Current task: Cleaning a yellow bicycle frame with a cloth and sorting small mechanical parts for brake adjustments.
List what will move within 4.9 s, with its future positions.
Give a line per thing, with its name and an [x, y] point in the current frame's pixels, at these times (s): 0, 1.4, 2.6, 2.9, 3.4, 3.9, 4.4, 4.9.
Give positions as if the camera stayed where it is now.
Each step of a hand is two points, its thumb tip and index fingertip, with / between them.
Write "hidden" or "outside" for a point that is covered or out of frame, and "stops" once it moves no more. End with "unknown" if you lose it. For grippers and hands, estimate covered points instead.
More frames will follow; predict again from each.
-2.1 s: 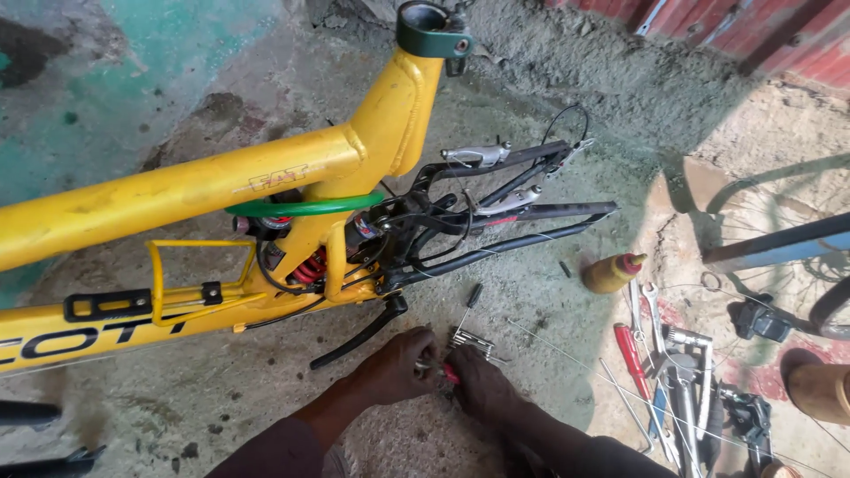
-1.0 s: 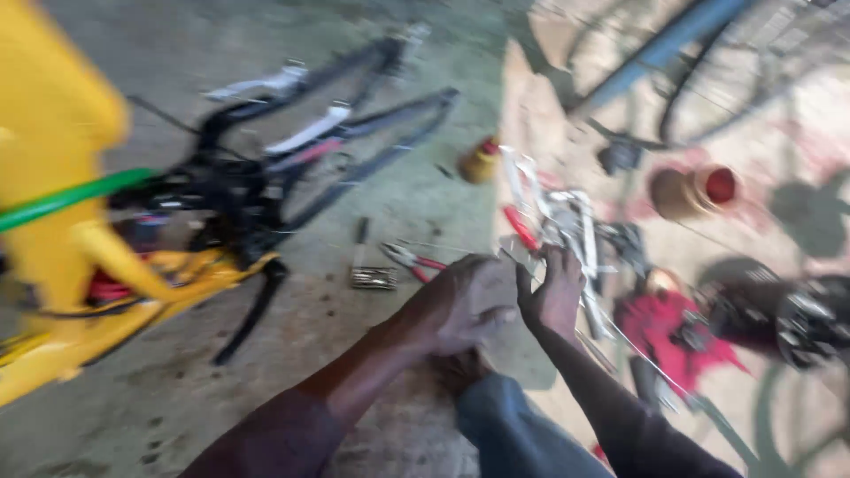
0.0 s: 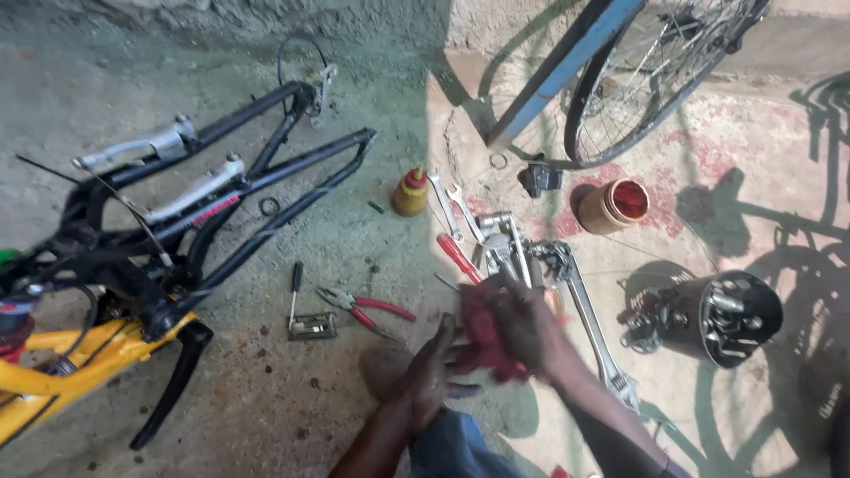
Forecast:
red cloth: [486, 329] [285, 394] hidden hidden hidden hidden hidden hidden
left hand: [439, 318]/[464, 328] [382, 360]/[385, 336] outside outside unknown
right hand: [488, 291]/[476, 298] [367, 278]/[371, 306] unknown

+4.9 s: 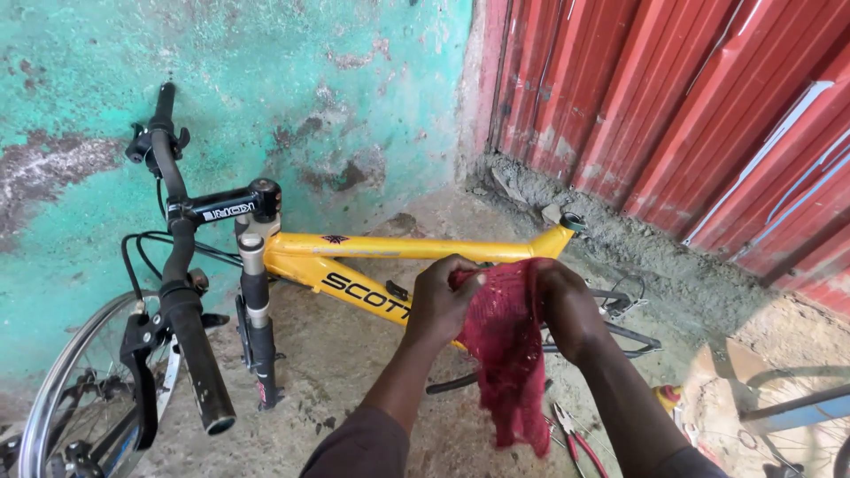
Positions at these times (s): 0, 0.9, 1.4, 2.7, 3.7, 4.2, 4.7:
red cloth: [507, 339] [462, 286] [498, 323] [462, 290] [348, 291] [423, 297] [544, 303]
left hand: [480, 277]/[478, 272] [385, 282]/[368, 240] [357, 276]/[339, 238] [321, 269]/[307, 236] [288, 250]/[304, 247] [354, 258]/[349, 233] [375, 273]/[359, 238]
right hand: [542, 270]/[536, 272] [433, 256]/[426, 249] [501, 265]/[505, 257] [391, 269]/[398, 248] [306, 248]/[311, 228] [454, 251]/[462, 248] [537, 307]/[542, 277]

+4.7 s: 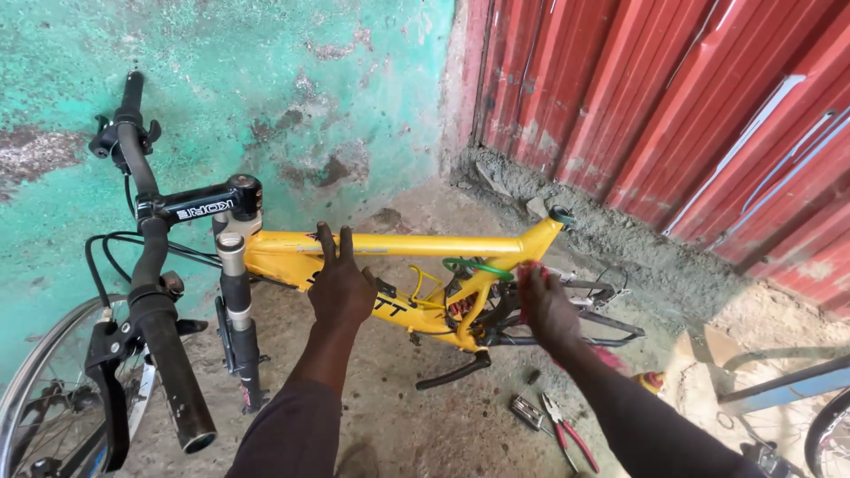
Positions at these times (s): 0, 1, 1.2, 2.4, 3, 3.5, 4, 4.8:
red cloth: [534, 292] [472, 359] [449, 333] [469, 371] [574, 306] [571, 329] [561, 297] [527, 309]
left hand: [363, 269]/[344, 233] [399, 273]/[372, 228] [396, 274]/[371, 229] [382, 266]/[369, 230] [510, 344]/[503, 335] [539, 331]/[524, 315] [519, 273]/[521, 281] [505, 282]/[484, 270]
right hand: [527, 297]/[531, 267] [433, 317]/[436, 286] [446, 320]/[454, 297] [451, 337]/[454, 316] [606, 252]/[583, 264] [572, 263]/[557, 272] [571, 283]/[572, 262] [512, 302]/[504, 299]

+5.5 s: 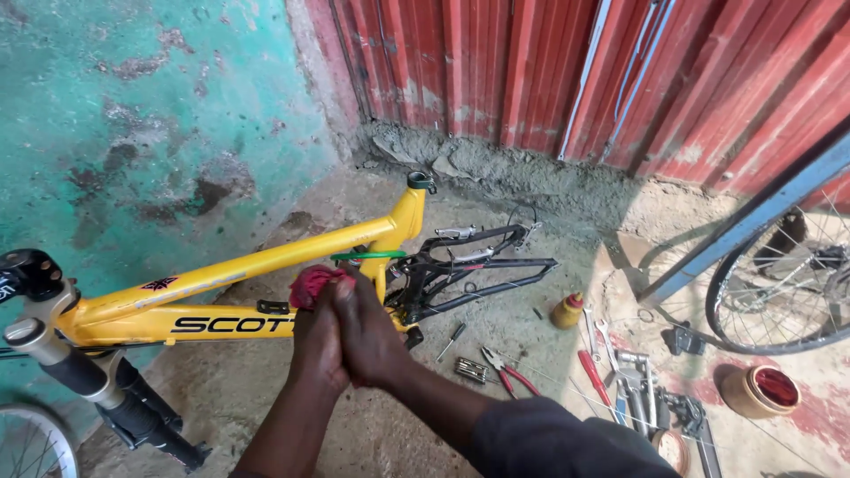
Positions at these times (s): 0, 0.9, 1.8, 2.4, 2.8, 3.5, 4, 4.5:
red cloth: [316, 285] hidden hidden outside outside [449, 330] [453, 295] [439, 279]
left hand: [344, 289]/[361, 292] [356, 372]/[335, 356] outside outside outside [441, 308]/[443, 319] [395, 237]/[362, 234] [396, 233]/[361, 227]
right hand: [348, 286]/[344, 266] [412, 439]/[420, 436] outside outside outside [443, 332]/[449, 318] [462, 297]/[456, 289] [451, 282]/[444, 267]

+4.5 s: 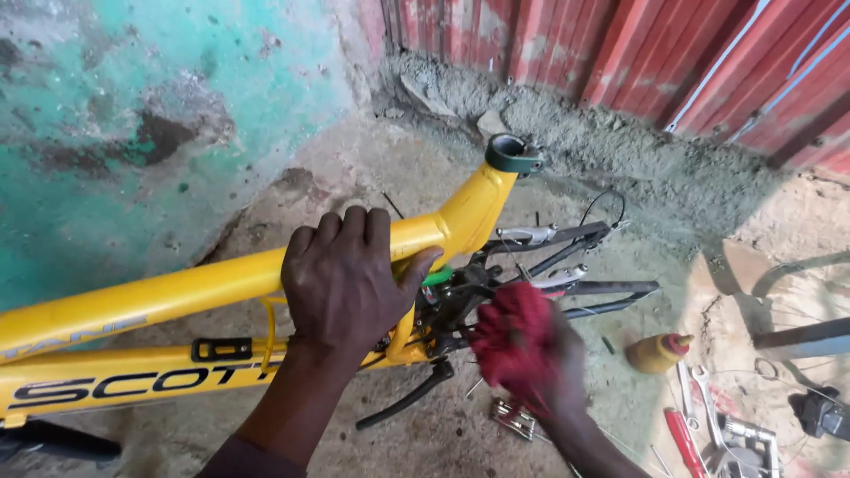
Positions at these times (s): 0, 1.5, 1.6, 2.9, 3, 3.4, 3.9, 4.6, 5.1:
red cloth: [513, 339] [503, 289] [500, 287] [452, 348] [439, 366] [488, 374] [481, 375] [432, 363] [457, 354]
right hand: [516, 319]/[505, 290] [463, 301]/[463, 252] [464, 286]/[469, 246] [444, 357]/[432, 326] [444, 346]/[432, 333] [506, 365]/[501, 324] [505, 361]/[505, 346] [448, 371]/[444, 339] [458, 396]/[461, 363]

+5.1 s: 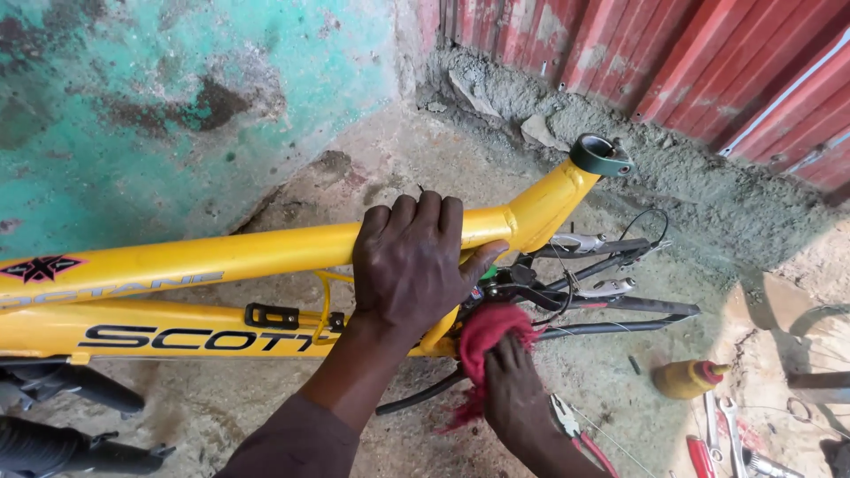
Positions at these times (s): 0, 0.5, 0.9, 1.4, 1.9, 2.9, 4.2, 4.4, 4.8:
red cloth: [489, 340] [491, 346] [478, 319] [469, 361] [535, 336] [558, 319] [603, 344] [573, 333] [672, 340]
left hand: [505, 235]/[440, 216] [502, 249]/[454, 215] [453, 354]/[455, 325] [440, 352]/[451, 335] [475, 308]/[467, 281] [449, 309]/[461, 297] [453, 315]/[463, 299] stops
right hand: [475, 385]/[483, 352] [471, 386]/[490, 327] [462, 355]/[458, 333] [473, 376]/[456, 350] [590, 363]/[576, 345] [541, 348]/[543, 318] [595, 323]/[599, 308] [566, 334]/[568, 303] [676, 316]/[676, 305]

